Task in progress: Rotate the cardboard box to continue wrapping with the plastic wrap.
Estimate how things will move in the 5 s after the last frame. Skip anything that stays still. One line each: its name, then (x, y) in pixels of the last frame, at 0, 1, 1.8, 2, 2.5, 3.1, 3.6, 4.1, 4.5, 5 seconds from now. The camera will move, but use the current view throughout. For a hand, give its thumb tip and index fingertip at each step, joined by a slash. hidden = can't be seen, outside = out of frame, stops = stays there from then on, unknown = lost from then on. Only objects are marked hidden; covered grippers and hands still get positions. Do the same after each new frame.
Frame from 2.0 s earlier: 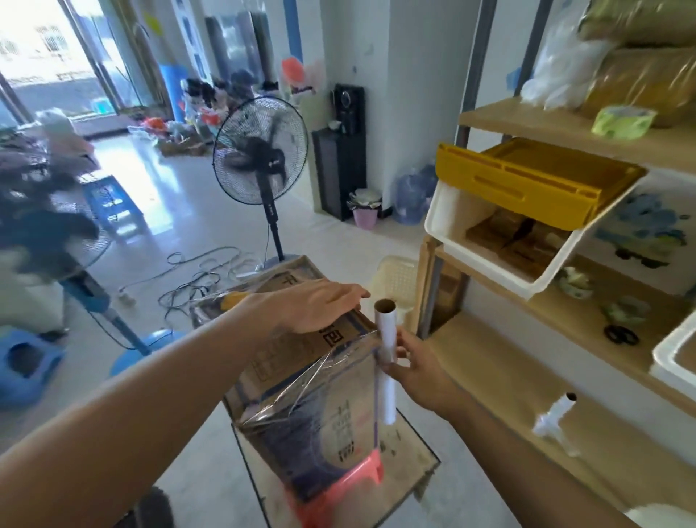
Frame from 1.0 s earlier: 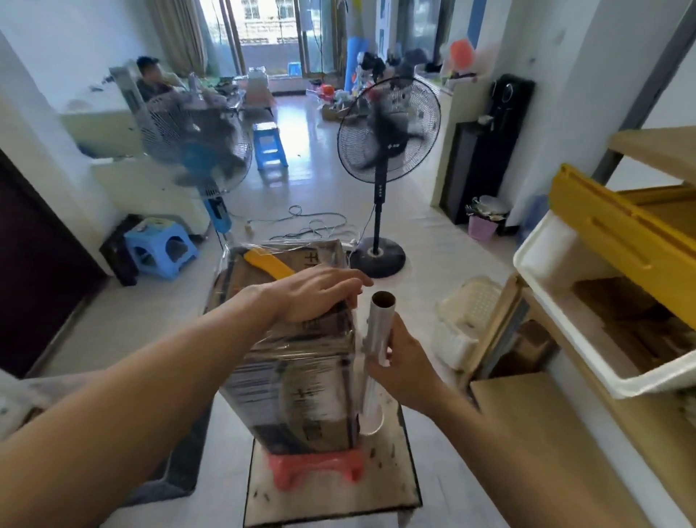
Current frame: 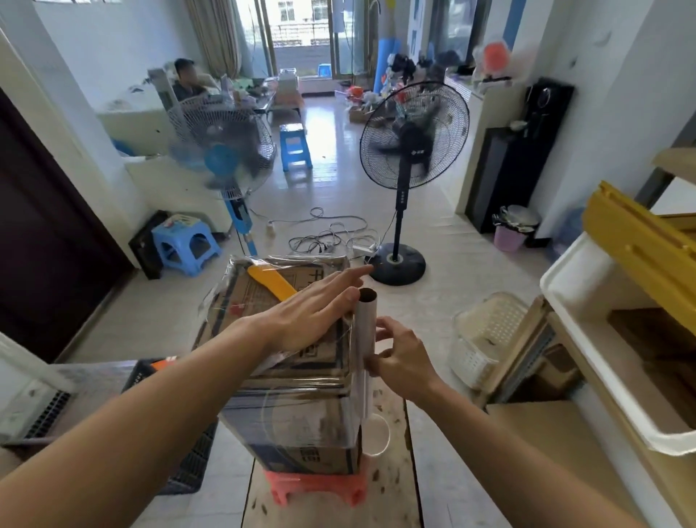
roll of clear plastic wrap: (365, 351) (365, 326) (364, 307) (366, 301) (368, 295) (369, 281) (369, 275) (370, 266) (372, 269) (350, 309)
left hand: (357, 287)/(375, 265) (357, 300)/(350, 257) (362, 298)/(343, 246) (363, 292)/(344, 240) (355, 292)/(332, 253) (358, 288)/(329, 265) (352, 293)/(327, 270) (345, 290)/(319, 278) (383, 348)/(377, 352) (367, 345)/(359, 344)
right hand: (355, 354)/(363, 327) (362, 322)/(358, 307) (360, 307)/(353, 277) (366, 304)/(349, 247) (365, 291)/(353, 258) (367, 273)/(348, 263) (367, 272)/(349, 263) (366, 270)/(353, 257) (365, 264)/(347, 267) (360, 257)/(349, 257)

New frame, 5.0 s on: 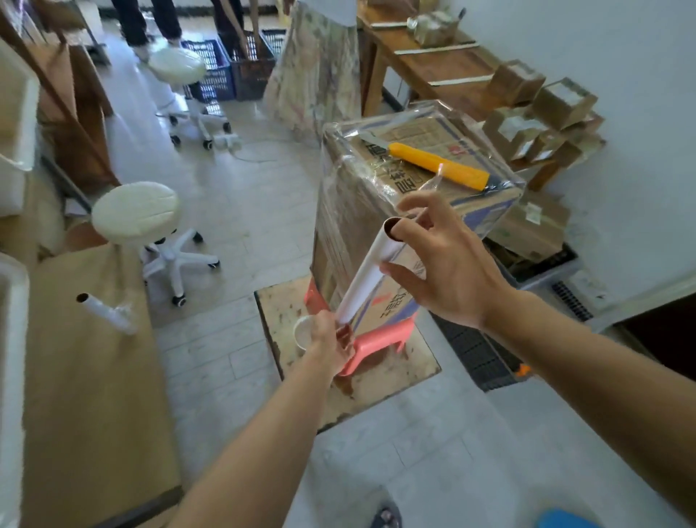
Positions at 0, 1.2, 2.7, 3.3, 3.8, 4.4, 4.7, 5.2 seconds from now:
roll of clear plastic wrap: (368, 274) (469, 275) (421, 191) (383, 177) (347, 181) (309, 194) (291, 211) (275, 242)
left hand: (336, 317)/(347, 321) (435, 325)/(438, 313) (431, 240)/(415, 232) (400, 215)/(381, 215) (366, 205)/(347, 212) (315, 216)/(308, 216) (294, 226)/(291, 235) (274, 250)/(279, 253)
right hand: (384, 265)/(394, 233) (525, 276)/(515, 249) (465, 151)/(446, 147) (418, 131)/(399, 134) (368, 123)/(354, 132) (310, 135)/(309, 147) (280, 152)/(287, 165) (248, 195)/(267, 209)

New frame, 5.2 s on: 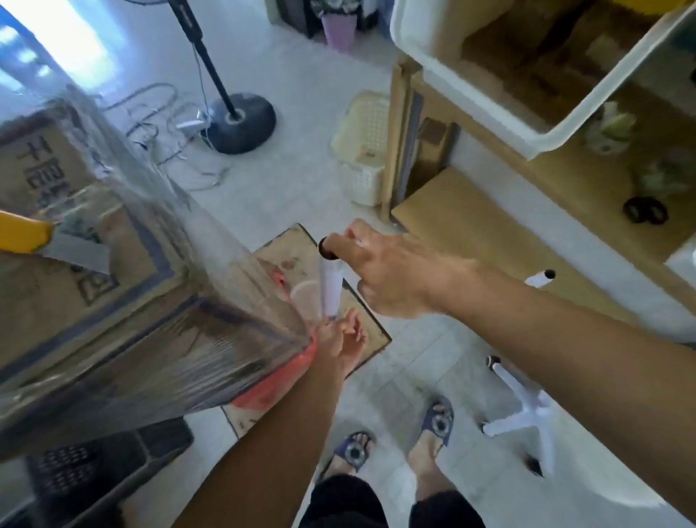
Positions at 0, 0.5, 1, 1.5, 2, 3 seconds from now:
roll of clear plastic wrap: (331, 281) (301, 249) (250, 210) (201, 203) (169, 208) (98, 284)
left hand: (356, 333)/(346, 325) (335, 291)/(321, 282) (303, 242)/(292, 232) (263, 218)/(245, 217) (232, 209)/(217, 216) (161, 266)/(144, 281)
right hand: (363, 269)/(322, 245) (326, 210)/(281, 201) (246, 148)/(208, 159) (176, 143)/(148, 167) (123, 149)/(102, 182) (7, 242)/(22, 269)

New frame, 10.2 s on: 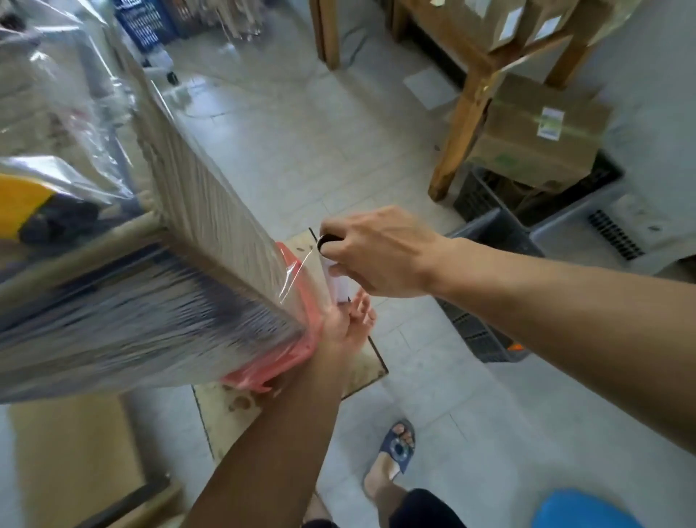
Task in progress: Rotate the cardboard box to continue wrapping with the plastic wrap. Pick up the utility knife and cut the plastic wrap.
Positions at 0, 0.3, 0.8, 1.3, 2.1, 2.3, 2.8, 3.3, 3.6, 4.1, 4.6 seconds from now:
roll of clear plastic wrap: (336, 274) (329, 285) (330, 305) (328, 305) (332, 299) (331, 299) (330, 301) (341, 306) (343, 301) (346, 302) (338, 297)
yellow utility knife: (27, 209) (27, 209) (27, 209) (27, 209) outside outside outside (80, 228) (255, 310) (315, 302) (331, 312)
left hand: (361, 318)/(355, 299) (327, 319)/(336, 315) (269, 362)/(288, 352) outside outside outside unknown
right hand: (337, 261)/(333, 259) (332, 272)/(339, 265) (322, 279)/(336, 270) (311, 277)/(319, 262) (314, 269)/(323, 259) (314, 267)/(322, 259) (311, 273)/(318, 262) (327, 278)/(329, 266) (343, 266)/(337, 266) (333, 276)/(339, 265) (324, 273)/(335, 265)

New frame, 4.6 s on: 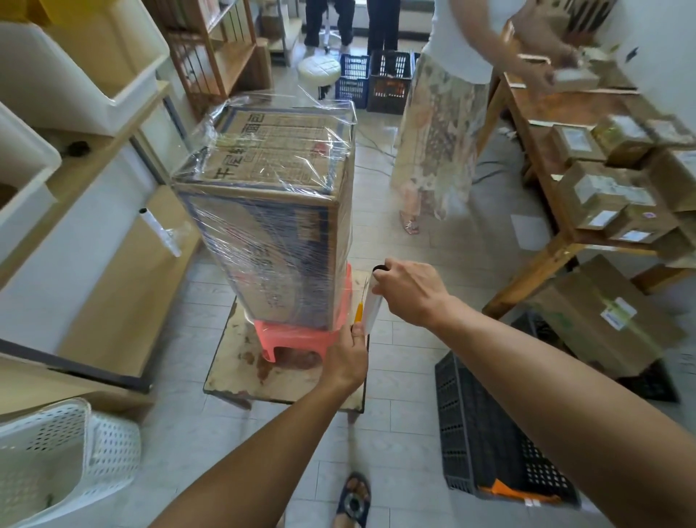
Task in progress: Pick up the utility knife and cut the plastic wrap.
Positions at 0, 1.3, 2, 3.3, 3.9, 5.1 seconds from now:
roll of clear plastic wrap: (372, 299) (375, 301) (378, 307) (385, 305) (408, 310) (313, 355)
yellow utility knife: (359, 316) (362, 363) (362, 335) (366, 338) (359, 365) (258, 380)
left hand: (358, 318)/(366, 326) (361, 365)/(367, 379) (361, 340)/(365, 356) (365, 342)/(368, 355) (357, 372)/(363, 385) (244, 392)/(244, 382)
right hand: (373, 280)/(382, 282) (381, 284)/(389, 282) (383, 292)/(391, 290) (394, 293)/(406, 291) (416, 303)/(425, 302) (314, 359)/(325, 346)

